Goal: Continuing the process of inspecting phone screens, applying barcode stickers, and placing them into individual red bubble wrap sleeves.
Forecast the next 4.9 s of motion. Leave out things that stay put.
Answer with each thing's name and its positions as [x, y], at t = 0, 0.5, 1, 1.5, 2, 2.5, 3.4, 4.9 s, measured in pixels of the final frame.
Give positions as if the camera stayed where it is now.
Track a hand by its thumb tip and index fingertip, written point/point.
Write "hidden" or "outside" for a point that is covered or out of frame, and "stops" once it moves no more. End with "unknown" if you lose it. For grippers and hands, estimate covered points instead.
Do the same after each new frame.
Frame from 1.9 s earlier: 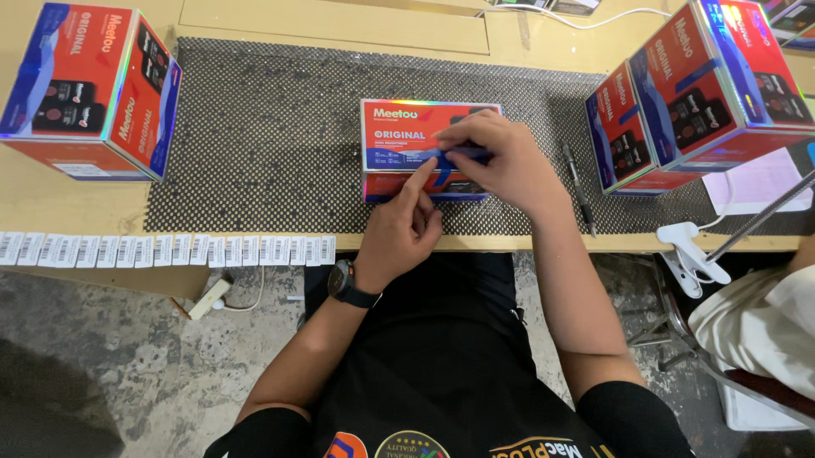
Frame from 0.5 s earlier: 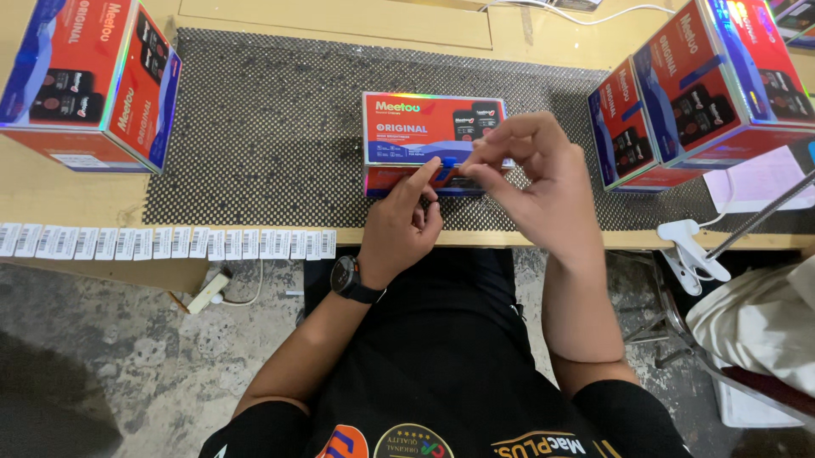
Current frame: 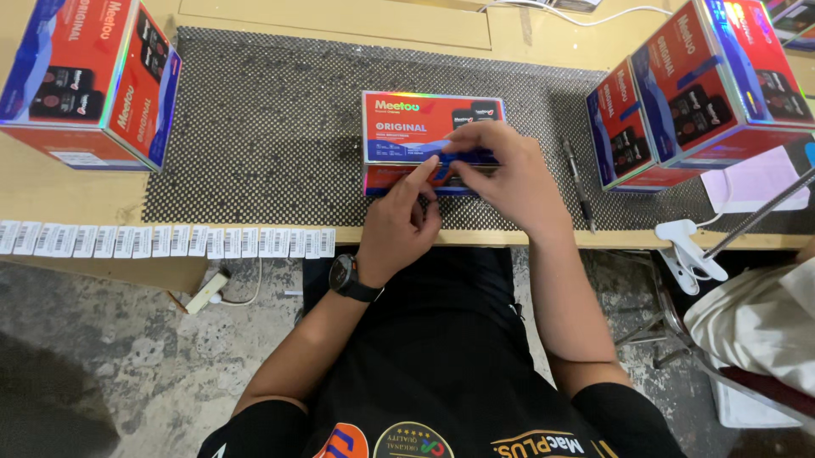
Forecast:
left hand: [432, 214]/[437, 163] [433, 213]/[438, 165] [432, 212]/[442, 169] [431, 211]/[441, 175] [431, 210]/[441, 179] [435, 205]/[441, 179] [426, 210]/[432, 177] [421, 205]/[430, 185]
right hand: [456, 173]/[452, 145] [452, 163]/[450, 150] [451, 167]/[454, 158] [462, 152]/[452, 140] [470, 176]/[454, 180] [441, 191]/[448, 186] [454, 201]/[446, 189] [466, 94]/[457, 73]

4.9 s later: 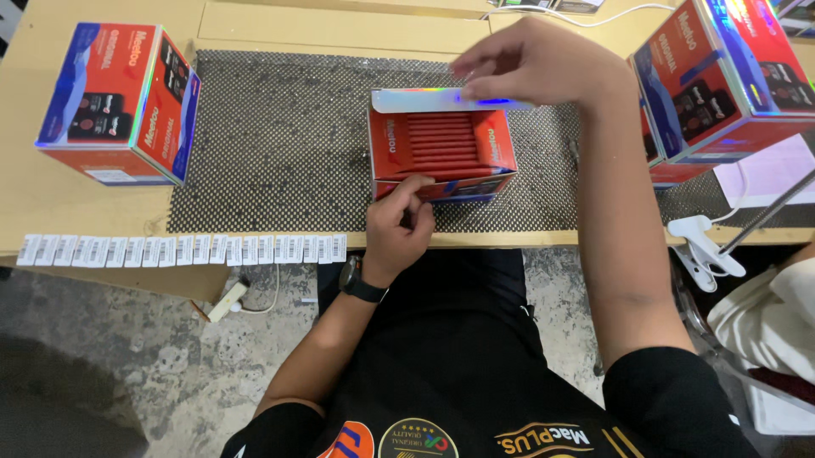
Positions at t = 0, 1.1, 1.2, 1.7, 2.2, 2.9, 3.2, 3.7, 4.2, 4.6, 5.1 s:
red and blue Meetoo cardboard box: [442, 146] [433, 144] [433, 142] [436, 139] [436, 137] [437, 139] [439, 142] [443, 140] [446, 135] [470, 108] [388, 56]
stack of red sleeves: [441, 142] [441, 142] [441, 142] [441, 142] [441, 142] [426, 147] [433, 149] [432, 147] [429, 143] [452, 120] [482, 90]
left hand: [427, 209]/[434, 189] [439, 126]/[412, 97] [434, 128]/[412, 98] [332, 151]/[340, 148] [353, 177]/[356, 161] [459, 248]/[450, 179] [466, 241]/[453, 188] [465, 244]/[454, 192] [453, 243]/[455, 184] [441, 215]/[385, 111] [352, 102]/[323, 33]
right hand: [466, 100]/[457, 80] [467, 178]/[488, 105] [468, 168]/[490, 102] [544, 152]/[533, 125] [549, 150]/[550, 123] [420, 130]/[429, 136] [417, 113]/[427, 125] [445, 193]/[418, 119] [437, 194]/[429, 129] [453, 159]/[453, 88] [493, 101]/[474, 89]

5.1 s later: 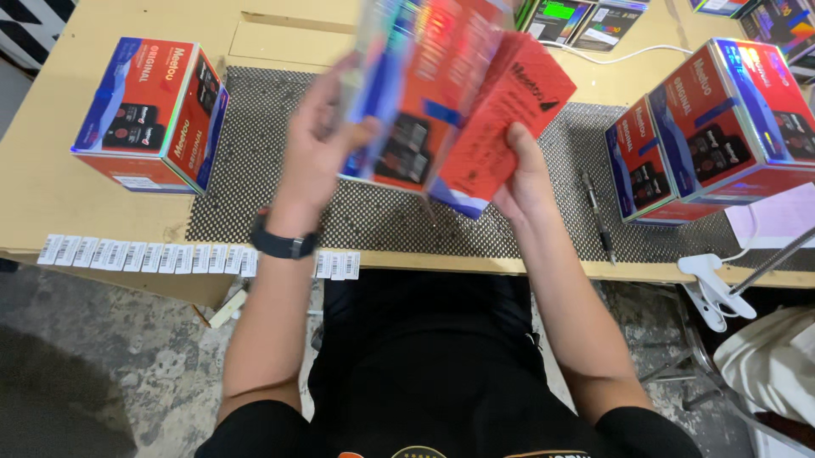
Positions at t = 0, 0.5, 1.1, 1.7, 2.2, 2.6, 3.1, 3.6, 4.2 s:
red and blue Meetoo cardboard box: [418, 92] [340, 98] [280, 131] [276, 128] [239, 125] [228, 128] stops
stack of red sleeves: [502, 125] [464, 133] [370, 142] [360, 148] [324, 147] [315, 147] stops
single red sleeve: hidden hidden [367, 134] [355, 141] [319, 139] [307, 139] [344, 150] [495, 184] [477, 213]
left hand: [381, 133]/[359, 68] [252, 138]/[288, 139] [211, 139]/[252, 124] [232, 172]/[230, 126] [170, 164]/[177, 123] [179, 223]/[163, 172] [221, 306]/[259, 281] [473, 236]/[448, 164] [454, 246]/[450, 191]
right hand: [513, 136]/[494, 123] [481, 112]/[462, 121] [368, 117]/[362, 139] [353, 131]/[371, 146] [325, 146]/[343, 120] [308, 143]/[351, 123] [353, 174]/[349, 161] [475, 211]/[480, 207] [543, 214]/[539, 218]

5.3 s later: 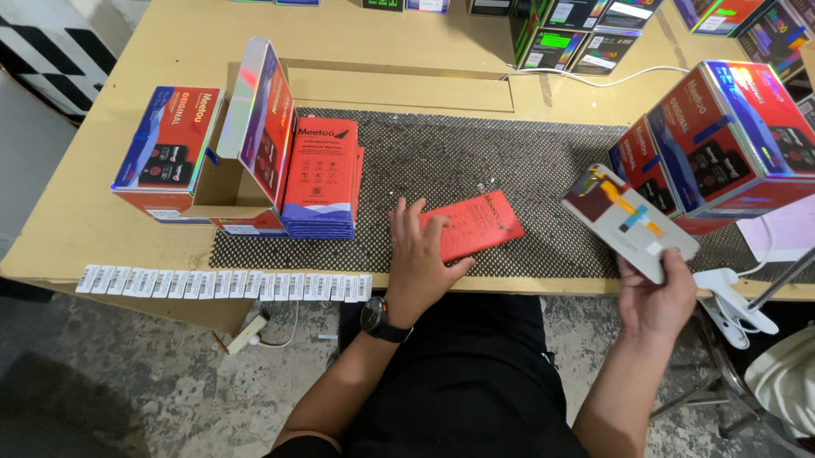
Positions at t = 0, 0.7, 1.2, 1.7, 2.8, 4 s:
phone screen with orange flex cable: [630, 223] [507, 269] [505, 183] [460, 188] [475, 209] [462, 200]
left hand: [475, 269]/[446, 233] [485, 294]/[513, 281] [483, 246]/[504, 204] [453, 239]/[461, 215] [467, 257]/[483, 237] [462, 247]/[475, 240]
right hand: [672, 258]/[669, 239] [553, 230]/[538, 227] [507, 243]/[461, 256] [534, 270]/[492, 262] [500, 255]/[491, 223] [459, 239]/[467, 234]

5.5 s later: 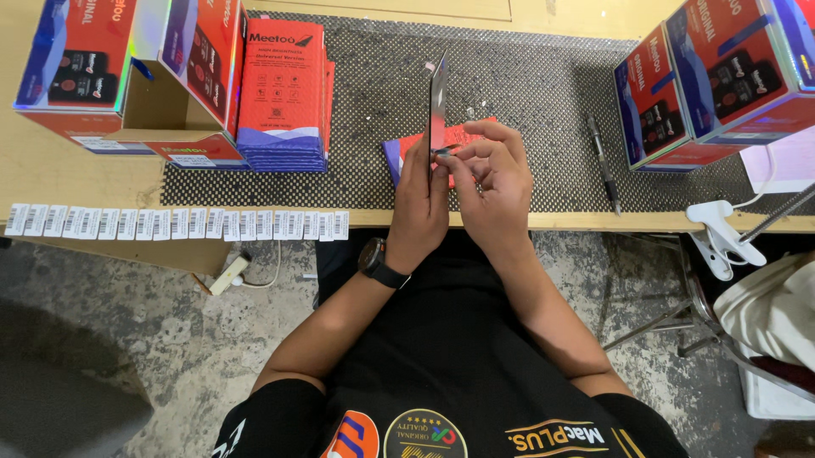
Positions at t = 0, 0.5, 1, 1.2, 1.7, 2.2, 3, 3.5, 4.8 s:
left hand: [443, 176]/[433, 134] [442, 172]/[432, 130] [447, 181]/[438, 127] [444, 180]/[438, 129] [448, 183]/[447, 134] [444, 179]/[440, 131] [430, 192]/[438, 151] [442, 201]/[451, 122] [434, 166]/[443, 151]
right hand: [454, 160]/[463, 161] [456, 163]/[465, 162] [443, 188]/[447, 181] [442, 187]/[457, 174] [444, 162]/[455, 158] [454, 168]/[465, 165] [437, 263]/[435, 254] [461, 202]/[450, 195] [451, 203]/[461, 239]

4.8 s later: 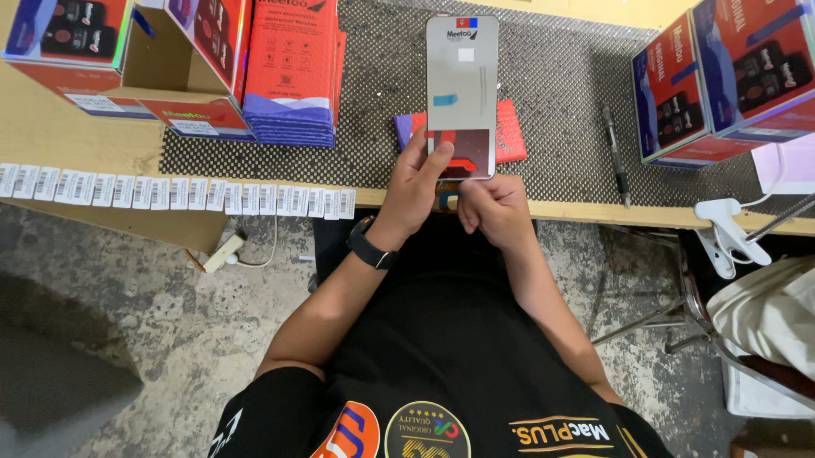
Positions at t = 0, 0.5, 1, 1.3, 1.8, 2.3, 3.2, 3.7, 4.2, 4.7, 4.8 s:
phone screen with orange flex cable: [461, 97] [483, 105] [454, 86] [454, 85] [425, 79] [429, 81] [440, 87] [430, 91] [450, 107] [453, 115] [456, 115]
left hand: [448, 148]/[458, 132] [446, 154]/[453, 183] [441, 143]/[453, 157] [438, 145]/[449, 158] [427, 132]/[436, 124] [420, 136]/[430, 127] [433, 146]/[447, 138] [429, 152]/[430, 116] [465, 201]/[436, 129] [467, 203]/[445, 138] [467, 201]/[445, 138]
right hand: [461, 188]/[469, 226] [446, 199]/[465, 220] [457, 187]/[451, 187] [455, 187]/[450, 190] [453, 221]/[454, 222] [465, 265]/[462, 248] [455, 219]/[459, 209] [461, 215]/[465, 204] [476, 144]/[478, 138] [494, 128]/[488, 134] [492, 137]/[487, 113]

